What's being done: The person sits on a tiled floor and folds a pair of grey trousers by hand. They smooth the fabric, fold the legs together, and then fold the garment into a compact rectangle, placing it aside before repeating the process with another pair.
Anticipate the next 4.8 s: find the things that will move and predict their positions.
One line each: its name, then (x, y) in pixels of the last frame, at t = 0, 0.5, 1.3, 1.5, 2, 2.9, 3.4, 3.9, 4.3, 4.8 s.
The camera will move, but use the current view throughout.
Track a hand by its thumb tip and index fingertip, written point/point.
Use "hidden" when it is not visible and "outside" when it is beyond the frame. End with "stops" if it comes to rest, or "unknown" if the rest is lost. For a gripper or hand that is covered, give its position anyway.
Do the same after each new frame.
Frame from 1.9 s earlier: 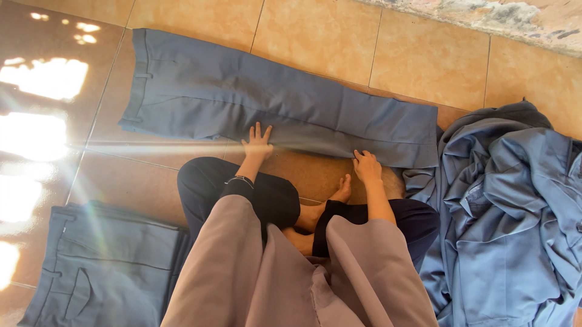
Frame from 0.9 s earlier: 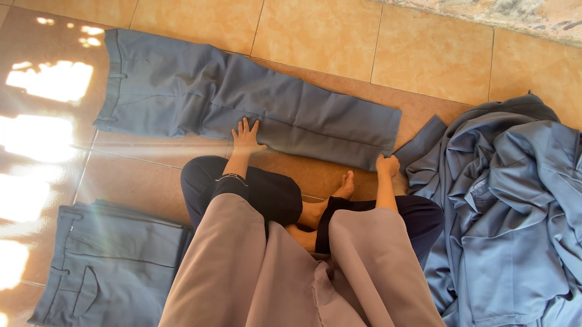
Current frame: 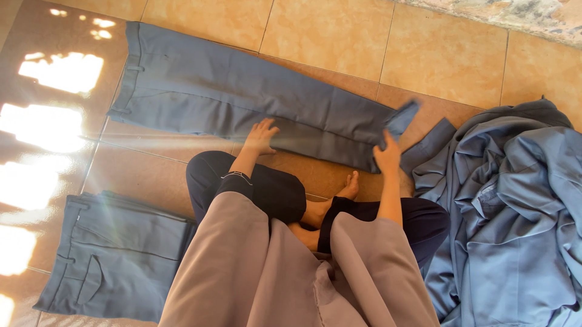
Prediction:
grey trousers: (253, 96) (253, 96) (247, 100) (243, 98) (240, 99) (229, 96) (277, 104) (287, 106) (292, 109) (311, 117)
left hand: (276, 154)/(277, 133) (281, 148)/(283, 147) (297, 129)/(301, 139) (304, 142)/(303, 141) (287, 137)/(286, 128) (259, 129)/(242, 123) (274, 130)/(267, 123) (290, 143)/(286, 132) (289, 142)/(283, 126) (293, 146)/(285, 123)
right hand: (376, 146)/(385, 132) (372, 159)/(375, 140) (332, 145)/(333, 138) (312, 155)/(311, 146) (316, 160)/(319, 141) (319, 153)/(321, 143) (382, 137)/(385, 135) (386, 149)/(394, 148) (402, 152)/(405, 149) (398, 133)/(404, 128)

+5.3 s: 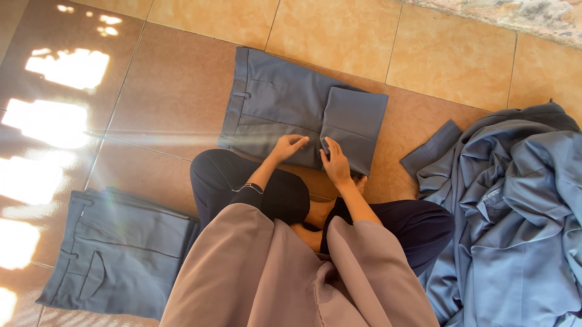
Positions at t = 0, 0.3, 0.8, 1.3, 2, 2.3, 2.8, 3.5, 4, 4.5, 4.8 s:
grey trousers: (302, 111) (300, 112) (296, 112) (281, 109) (298, 97) (299, 97) (315, 108) (316, 109) (319, 121) (319, 114) (319, 115)
left hand: (309, 138)/(308, 141) (319, 142)/(317, 141) (284, 113)/(281, 108) (260, 116)/(247, 106) (252, 121)/(242, 104) (290, 143)/(277, 126) (282, 135)/(278, 123) (287, 137)/(277, 133) (288, 154)/(277, 145) (289, 139)/(280, 133) (287, 149)/(274, 142)
right hand: (321, 150)/(326, 137) (312, 156)/(317, 143) (341, 151)/(351, 135) (325, 162)/(313, 144) (317, 153)/(322, 141) (336, 154)/(341, 133) (330, 166)/(345, 151) (333, 149)/(341, 140) (338, 164)/(344, 159) (339, 140)/(345, 139) (337, 144)/(346, 145)

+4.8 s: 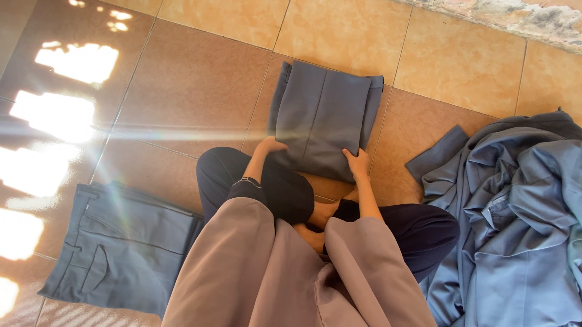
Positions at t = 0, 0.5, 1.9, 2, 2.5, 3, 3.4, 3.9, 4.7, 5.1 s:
grey trousers: (324, 118) (325, 119) (383, 91) (369, 89) (329, 110) (330, 111) (329, 111) (328, 111) (327, 112) (325, 116)
left hand: (291, 150)/(278, 143) (289, 146)/(272, 143) (367, 166)/(361, 142) (361, 162)/(354, 141) (294, 135)/(287, 130) (286, 135)/(277, 126) (290, 134)/(280, 126) (294, 140)/(280, 133) (298, 135)/(285, 133) (290, 144)/(274, 140)
right hand: (341, 148)/(350, 148) (349, 151)/(364, 147) (328, 108)/(333, 85) (302, 116)/(307, 94) (311, 129)/(315, 128) (353, 150)/(369, 144) (356, 145)/(365, 140) (345, 150)/(359, 152) (350, 148)/(362, 150) (348, 157)/(362, 155)

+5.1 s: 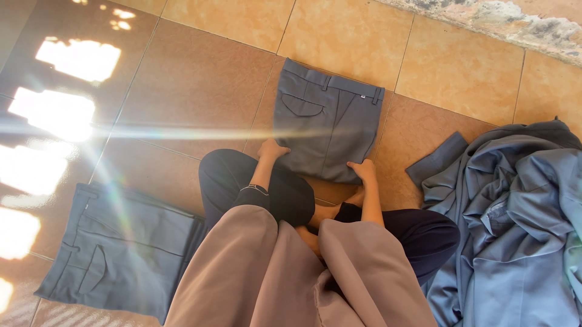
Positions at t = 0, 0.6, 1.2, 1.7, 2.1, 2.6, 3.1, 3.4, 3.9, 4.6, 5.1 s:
grey trousers: (326, 122) (325, 134) (330, 143) (245, 131) (115, 203) (106, 258) (144, 238) (128, 252) (134, 248) (146, 240) (147, 241)
left hand: (290, 148)/(274, 144) (297, 134)/(285, 131) (290, 121)/(282, 123) (169, 153)/(175, 145) (43, 278)/(55, 260) (77, 319)/(99, 313) (155, 289)/(156, 290) (151, 287)/(114, 309) (162, 265)/(137, 272) (127, 286)/(123, 293) (123, 287)/(119, 293)
right hand: (347, 162)/(361, 161) (352, 149)/(356, 148) (370, 138)/(375, 134) (311, 116)/(310, 101) (180, 152)/(171, 134) (154, 210)/(163, 201) (196, 200)/(203, 193) (170, 220)/(157, 199) (165, 237)/(153, 220) (178, 205)/(172, 192) (180, 197)/(176, 195)

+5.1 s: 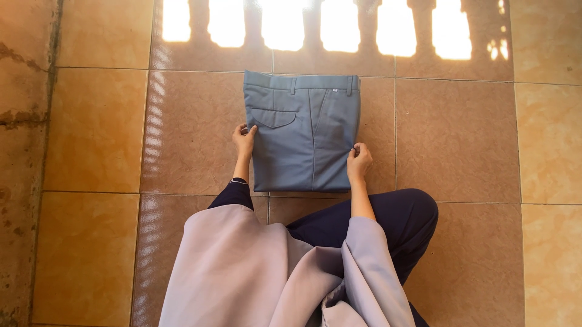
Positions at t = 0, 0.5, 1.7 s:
left hand: (256, 125)/(249, 122) (254, 124)/(255, 122) (297, 147)/(283, 129)
right hand: (353, 150)/(354, 146) (352, 141)/(355, 138) (323, 152)/(336, 134)

